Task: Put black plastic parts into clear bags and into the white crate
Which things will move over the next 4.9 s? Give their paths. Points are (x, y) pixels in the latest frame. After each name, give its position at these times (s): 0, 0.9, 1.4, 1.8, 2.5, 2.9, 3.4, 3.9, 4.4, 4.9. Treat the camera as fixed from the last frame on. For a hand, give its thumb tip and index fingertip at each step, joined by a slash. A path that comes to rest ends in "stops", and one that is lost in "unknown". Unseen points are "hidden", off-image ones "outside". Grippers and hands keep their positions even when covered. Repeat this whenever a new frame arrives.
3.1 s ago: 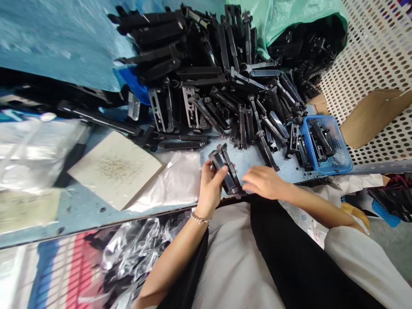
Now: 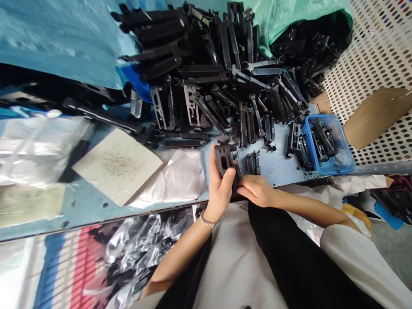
black plastic part: (226, 165) (214, 169) hidden hidden hidden hidden hidden hidden hidden hidden
black plastic part: (269, 131) (241, 161) (224, 171) (195, 174) (217, 165) (217, 165) (217, 165) hidden hidden hidden
black plastic part: (294, 138) (294, 138) (294, 138) (294, 138) (281, 139) (245, 182) (233, 176) (214, 169) hidden hidden
pair of black plastic parts: hidden hidden hidden hidden hidden hidden hidden (227, 168) (224, 199) (212, 151)
left hand: (230, 165)/(213, 147) (251, 165)/(249, 162) (226, 158)/(237, 168) (199, 169)/(191, 157) (240, 172)/(231, 151) (252, 169)/(253, 177) (235, 156)/(242, 166) (208, 156)/(215, 163) (210, 180)/(221, 188) (179, 174)/(180, 182)
right hand: (234, 193)/(239, 195) (257, 169)/(256, 161) (231, 199)/(240, 195) (262, 162)/(261, 158) (281, 148)/(285, 136) (254, 160)/(256, 162) (234, 198)/(241, 200) (274, 160)/(270, 153) (240, 195)/(231, 185) (213, 164)/(207, 168)

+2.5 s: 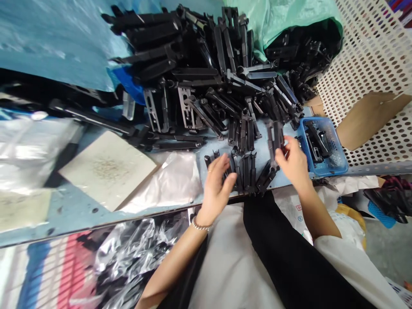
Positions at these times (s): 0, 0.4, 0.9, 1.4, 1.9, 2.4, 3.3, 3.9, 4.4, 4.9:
black plastic part: (276, 142) (240, 185) (228, 180) (209, 173) hidden hidden hidden hidden hidden hidden
pair of black plastic parts: hidden hidden hidden (223, 171) (220, 203) (207, 155) (194, 179) (212, 179) (173, 221) hidden
clear plastic bag: hidden hidden hidden hidden (170, 179) (166, 180) (143, 184) (151, 170) (139, 211) hidden
pair of black plastic parts: hidden hidden hidden hidden (223, 166) (223, 166) (223, 166) (223, 166) (223, 166) (216, 175)
left hand: (236, 175)/(226, 154) (247, 172)/(249, 180) (230, 159)/(238, 169) (204, 160)/(211, 166) (206, 184)/(217, 191) (174, 178)/(175, 186) (177, 206)/(174, 188) (174, 198)/(161, 185) (166, 248)/(174, 225) unknown
right hand: (276, 151)/(280, 138) (249, 163)/(252, 165) (230, 202)/(237, 203) (270, 162)/(266, 155) (236, 198)/(227, 188) (208, 168)/(203, 172) (200, 179)/(195, 197) (215, 174)/(205, 202) (200, 220)/(184, 205) (220, 159)/(211, 163)

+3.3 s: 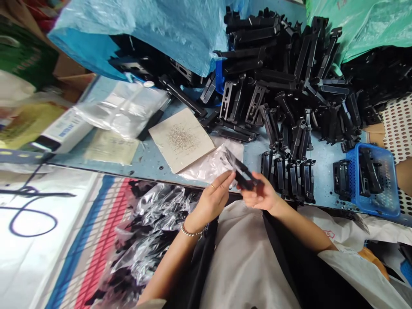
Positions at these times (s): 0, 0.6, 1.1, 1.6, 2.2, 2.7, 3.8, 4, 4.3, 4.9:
pair of black plastic parts: (240, 170) (256, 176) (218, 201) hidden hidden hidden hidden hidden hidden hidden
clear plastic bag: (220, 164) (226, 154) (213, 186) hidden hidden hidden hidden hidden hidden hidden
pair of black plastic parts: (267, 167) (267, 167) (267, 167) (259, 173) (253, 150) (237, 182) hidden hidden hidden hidden
pair of black plastic parts: (279, 174) (279, 174) (279, 174) (279, 174) (279, 174) (279, 174) (268, 177) (269, 165) (261, 150) (246, 183)
left hand: (225, 189)/(235, 174) (224, 181)/(227, 169) (213, 222)/(227, 206) unknown
right hand: (248, 172)/(240, 187) (262, 173)/(250, 195) (245, 210)/(234, 191) (267, 160)/(257, 161) (251, 166)/(248, 166) (247, 190)/(243, 194) (276, 165)/(264, 161) (265, 169)/(261, 164) (254, 161)/(247, 165) (248, 187)/(242, 193)

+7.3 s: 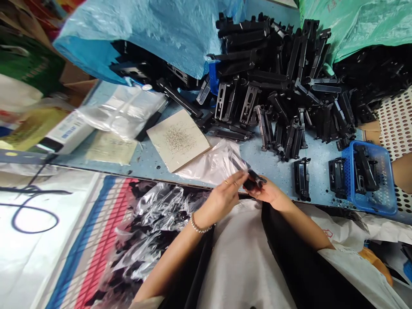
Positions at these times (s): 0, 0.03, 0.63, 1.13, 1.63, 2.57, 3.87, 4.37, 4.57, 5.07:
pair of black plastic parts: (302, 179) (302, 179) (306, 179) (280, 179) (250, 152) (248, 187) hidden hidden hidden hidden
black plastic part: hidden hidden (264, 128) (264, 128) (264, 128) (264, 128) (260, 143) (260, 181) (261, 171) (265, 174)
right hand: (245, 177)/(247, 184) (243, 177)/(246, 184) (295, 175)/(283, 172) (284, 176)/(280, 173) (246, 165)/(244, 161) (251, 191)/(243, 194) (255, 154)/(259, 138) (268, 170)/(270, 169) (267, 170)/(269, 176) (288, 153)/(292, 153)

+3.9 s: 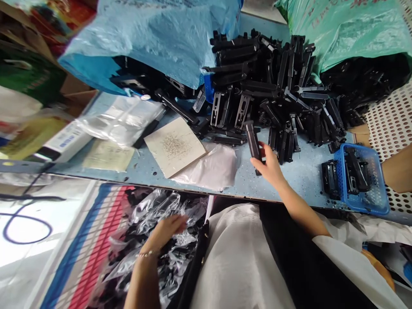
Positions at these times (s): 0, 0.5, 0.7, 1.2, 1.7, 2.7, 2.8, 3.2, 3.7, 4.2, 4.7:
black plastic part: (254, 147) (254, 184) (255, 174) (260, 177) (262, 177) (268, 178) (268, 178) (268, 178) (268, 178) (268, 178) hidden
black plastic part: hidden (289, 146) (289, 146) (289, 144) (274, 168) (255, 177) (257, 176) hidden hidden hidden hidden
black plastic part: hidden (275, 140) (275, 140) (275, 140) (275, 140) (274, 141) (282, 146) (269, 165) (257, 166) (248, 177) hidden
black plastic part: hidden hidden hidden hidden hidden hidden hidden hidden (278, 145) (271, 146) (261, 177)
left hand: (199, 201)/(201, 203) (258, 174)/(253, 162) (259, 164)/(254, 157) (258, 171)/(257, 159) (276, 167)/(270, 150) (248, 171)/(248, 161) (255, 168)/(254, 156) (274, 160)/(270, 151) (262, 157)/(258, 152) (247, 169)/(244, 161) (263, 166)/(260, 152)
right hand: (249, 158)/(253, 142) (262, 173)/(264, 172) (261, 173)/(264, 179) (282, 156)/(286, 156) (283, 167)/(281, 167) (271, 147)/(276, 137) (281, 150)/(280, 141) (278, 162)/(275, 155) (251, 194)/(256, 189) (275, 150)/(275, 147) (267, 163)/(269, 165)

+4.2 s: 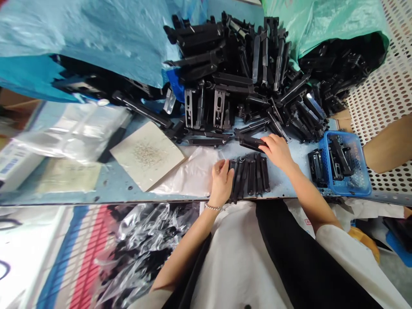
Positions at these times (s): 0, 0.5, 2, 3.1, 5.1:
black plastic part: (254, 143) (243, 179) (248, 176) hidden hidden
black plastic part: hidden hidden hidden (233, 165) (222, 173)
left hand: (233, 170)/(229, 162) (246, 167)/(242, 151) (244, 169)/(239, 155) (234, 155)/(236, 158) (220, 157)/(224, 161)
right hand: (260, 146)/(259, 143) (249, 163)/(252, 164) (273, 151)/(271, 147) (240, 146)/(239, 161) unknown

